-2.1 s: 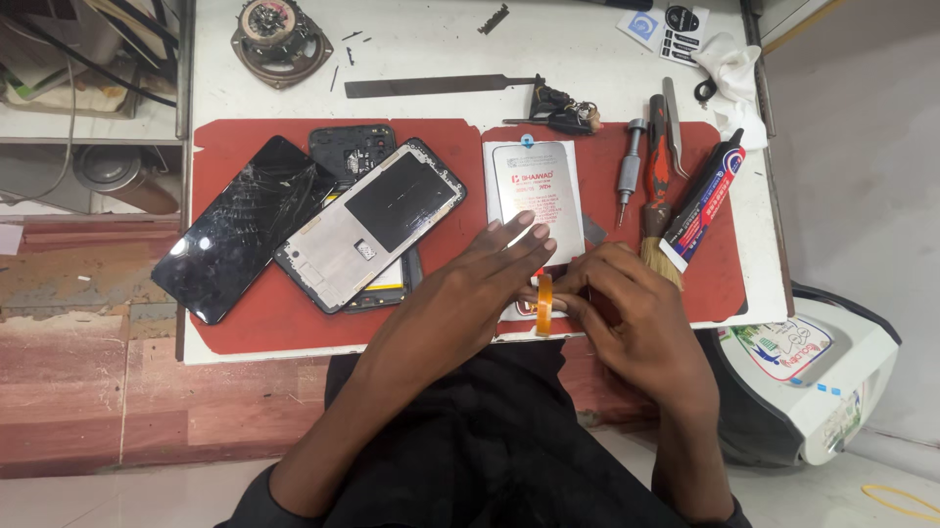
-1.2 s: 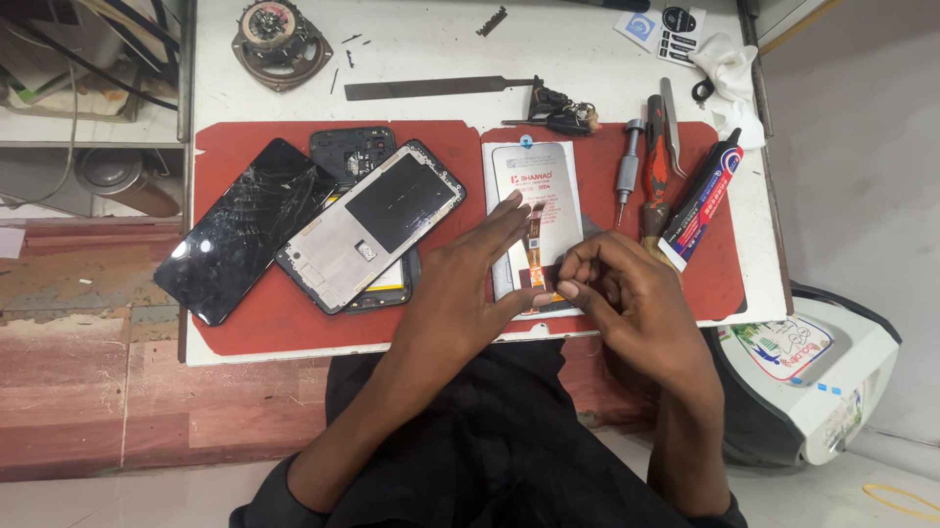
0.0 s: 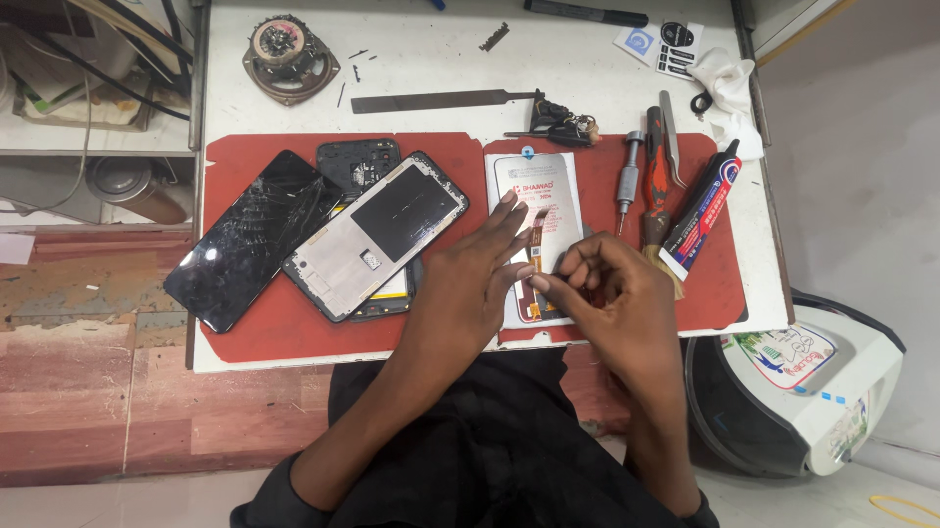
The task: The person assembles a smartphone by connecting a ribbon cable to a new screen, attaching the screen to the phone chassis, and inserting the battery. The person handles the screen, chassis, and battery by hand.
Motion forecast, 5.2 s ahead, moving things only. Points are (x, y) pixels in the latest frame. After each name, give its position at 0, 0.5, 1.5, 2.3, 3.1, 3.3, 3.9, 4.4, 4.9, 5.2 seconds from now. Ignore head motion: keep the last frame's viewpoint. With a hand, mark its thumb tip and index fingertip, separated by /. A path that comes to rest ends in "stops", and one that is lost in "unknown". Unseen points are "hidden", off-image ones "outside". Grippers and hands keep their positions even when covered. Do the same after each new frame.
left hand: (523, 262)/(532, 221) (538, 287)/(521, 218) (533, 291)/(526, 232) (531, 290)/(515, 226) stops
right hand: (538, 281)/(563, 272) (597, 257)/(586, 237) (534, 305)/(562, 252) (586, 226)/(579, 197) (538, 158)/(524, 143) stops

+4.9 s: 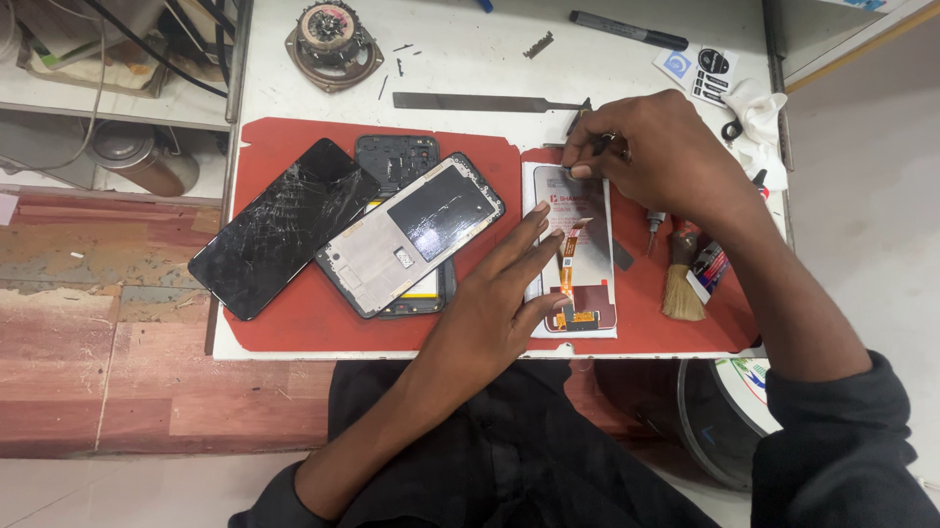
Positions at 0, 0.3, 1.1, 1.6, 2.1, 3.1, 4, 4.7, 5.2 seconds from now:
replacement phone screen with orange ribbon cable: (573, 249) (573, 249) (601, 250) (598, 242) (612, 221) (619, 338) (603, 351) (598, 348) (586, 352)
left hand: (569, 305)/(558, 236) (570, 304)/(560, 236) (576, 313)/(574, 230) (588, 326)/(567, 219) (577, 306)/(583, 210) (553, 276)/(574, 252) (528, 284)/(545, 263) (518, 264)/(543, 259) (507, 271)/(548, 259)
right hand: (578, 171)/(577, 155) (579, 170)/(575, 155) (624, 205)/(631, 169) (632, 187)/(634, 158) (633, 210)/(651, 132) (631, 319)/(631, 254) (613, 331)/(604, 269) (607, 325)/(598, 264) (595, 332)/(578, 271)

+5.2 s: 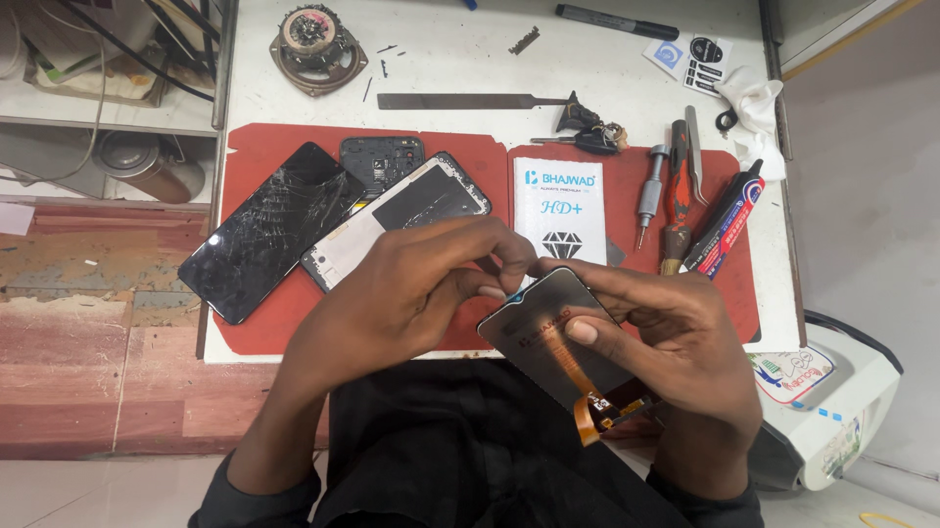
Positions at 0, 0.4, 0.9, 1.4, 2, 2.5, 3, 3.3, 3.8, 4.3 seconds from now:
replacement phone screen with orange ribbon cable: (570, 349) (559, 342) (552, 320) (549, 315) (650, 258) (657, 255) (660, 256) (689, 245) (647, 240) (657, 232)
left hand: (484, 269)/(524, 256) (487, 280)/(506, 269) (508, 276)/(500, 246) (498, 253)/(503, 244) (636, 480)/(664, 463) (614, 445)/(645, 439) (615, 435)/(644, 427) (614, 454)/(596, 425) (585, 426)/(562, 409) (463, 373)/(481, 367)
right hand: (576, 329)/(558, 267) (567, 324)/(552, 259) (557, 306)/(553, 243) (558, 302)/(562, 243) (677, 217)/(683, 177) (692, 217)/(698, 179) (701, 215)/(691, 189) (754, 220)/(720, 187) (617, 336)/(715, 163) (603, 297)/(737, 176)

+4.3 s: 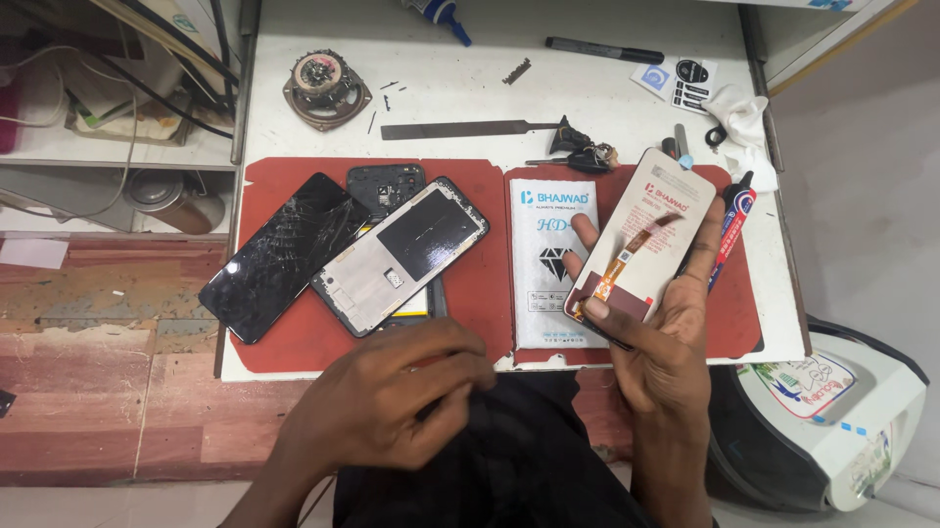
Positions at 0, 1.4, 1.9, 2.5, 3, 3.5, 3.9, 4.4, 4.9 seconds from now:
replacement phone screen with orange ribbon cable: (640, 246) (630, 261) (631, 262) (627, 260) (616, 260) (638, 229) (656, 246) (665, 233) (663, 226)
phone chassis with silver plate and black pad: (399, 257) (416, 261) (418, 262) (513, 199) (474, 169) (499, 290) (444, 250) (441, 195) (417, 185)
left hand: (457, 387)/(474, 381) (425, 260)/(397, 220) (427, 262)/(403, 221) (460, 219)/(460, 168) (463, 229)/(413, 200) (503, 306)/(446, 281) (455, 274)/(379, 261) (457, 260)/(395, 242) (431, 242)/(371, 224)
right hand: (591, 310)/(714, 191) (610, 289)/(694, 204) (612, 290)/(694, 203) (609, 288)/(687, 197) (571, 302)/(696, 202) (523, 276)/(738, 214) (523, 289)/(545, 265) (498, 281)/(515, 253) (523, 268)/(532, 261)

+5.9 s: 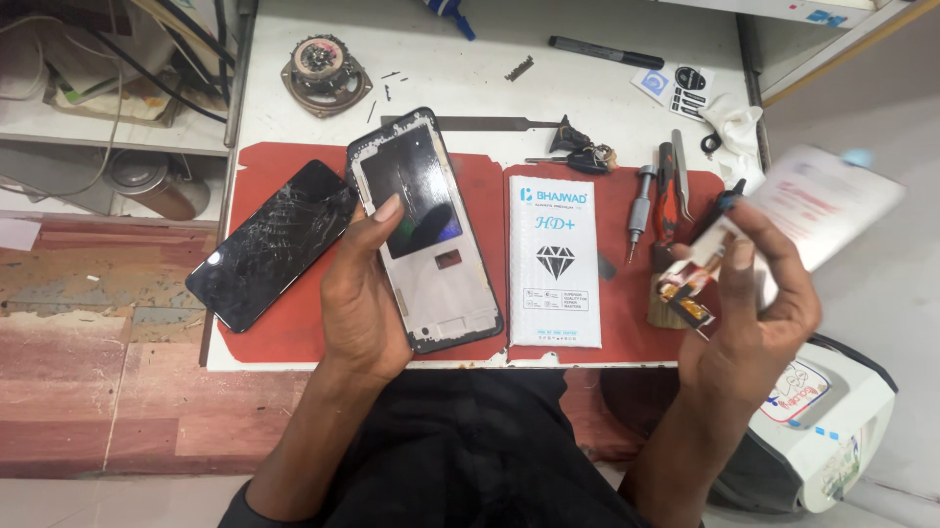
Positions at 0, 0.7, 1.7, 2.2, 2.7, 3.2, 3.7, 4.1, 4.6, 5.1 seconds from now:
replacement phone screen with orange ribbon cable: (778, 235) (729, 237) (631, 241) (592, 255) (615, 251) (618, 246) (617, 249) (628, 257) (596, 273) (561, 271)
phone chassis with silver plate and black pad: (425, 232) (433, 243) (419, 241) (413, 246) (423, 244) (423, 244) (424, 243) (425, 243) (435, 240) (459, 248)
left hand: (385, 203)/(414, 168) (389, 212)/(435, 183) (350, 215)/(424, 172) (348, 216)/(426, 178) (354, 217)/(431, 176) (354, 215)/(428, 178) (352, 215)/(429, 178) (342, 214)/(437, 172) (360, 233)/(443, 177) (407, 273)/(449, 200)
right hand: (741, 240)/(742, 210) (687, 292)/(797, 194) (658, 307)/(635, 177) (694, 248)/(602, 193) (677, 278)/(625, 211) (689, 271)/(736, 186) (717, 281)/(679, 193) (687, 278)/(644, 203) (563, 338)/(694, 214) (519, 350)/(662, 215)

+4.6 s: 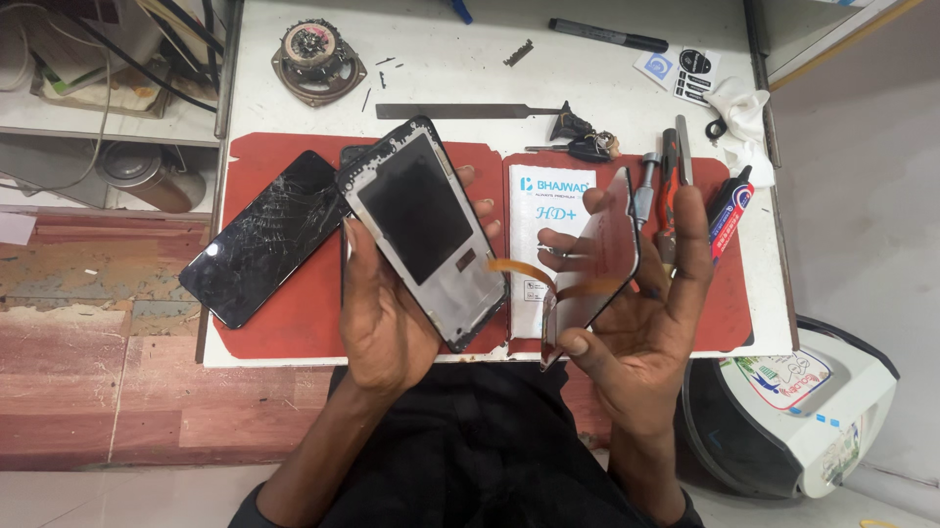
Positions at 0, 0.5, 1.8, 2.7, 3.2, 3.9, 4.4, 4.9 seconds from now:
replacement phone screen with orange ribbon cable: (592, 267) (555, 265) (495, 240) (447, 227) (449, 228) (452, 231) (450, 240) (454, 241)
phone chassis with silver plate and black pad: (425, 235) (450, 243) (469, 239) (418, 239) (418, 240) (422, 242) (434, 251) (442, 248)
left hand: (345, 229)/(432, 168) (395, 270)/(439, 192) (477, 271)/(450, 168) (427, 253)/(412, 164) (428, 257)/(411, 162) (436, 263)/(418, 155) (449, 276)/(419, 153) (461, 297)/(419, 161)
right hand: (557, 335)/(694, 203) (513, 348)/(660, 206) (482, 303)/(566, 115) (435, 323)/(506, 88) (435, 325)/(501, 89) (458, 336)/(510, 120) (456, 331)/(507, 139) (460, 337)/(466, 188)

